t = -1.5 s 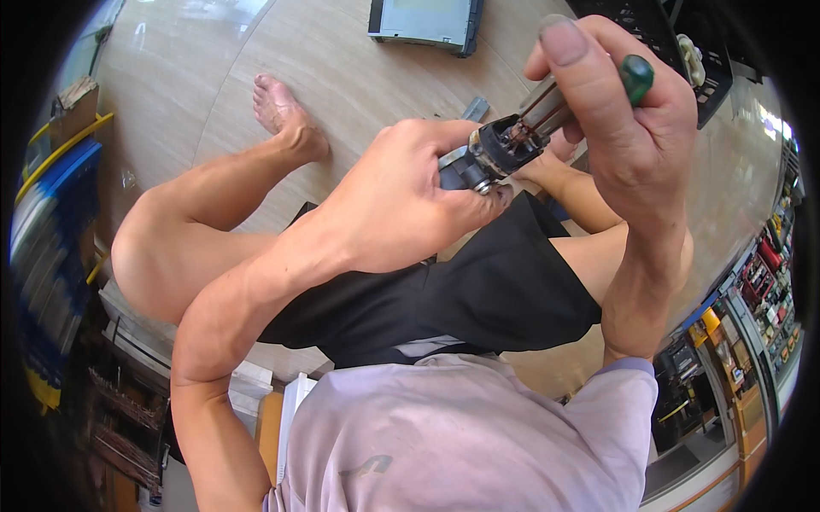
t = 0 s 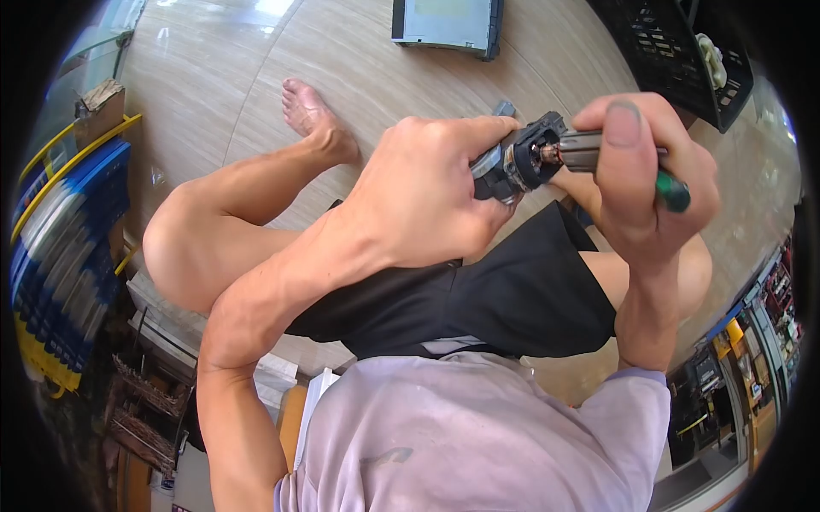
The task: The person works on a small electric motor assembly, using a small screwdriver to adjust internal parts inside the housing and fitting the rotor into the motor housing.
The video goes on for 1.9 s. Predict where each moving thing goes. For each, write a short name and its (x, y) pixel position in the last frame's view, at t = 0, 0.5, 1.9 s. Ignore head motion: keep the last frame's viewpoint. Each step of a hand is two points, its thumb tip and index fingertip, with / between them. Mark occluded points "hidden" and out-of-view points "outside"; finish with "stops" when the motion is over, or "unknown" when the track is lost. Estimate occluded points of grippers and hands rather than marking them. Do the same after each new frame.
black and grey motor housing: (518, 161) (516, 178) (515, 189)
small green-handled screwdriver: (664, 186) (706, 149) (674, 166)
left hand: (503, 188)/(517, 145) (521, 222)/(527, 189) (518, 241)/(517, 216)

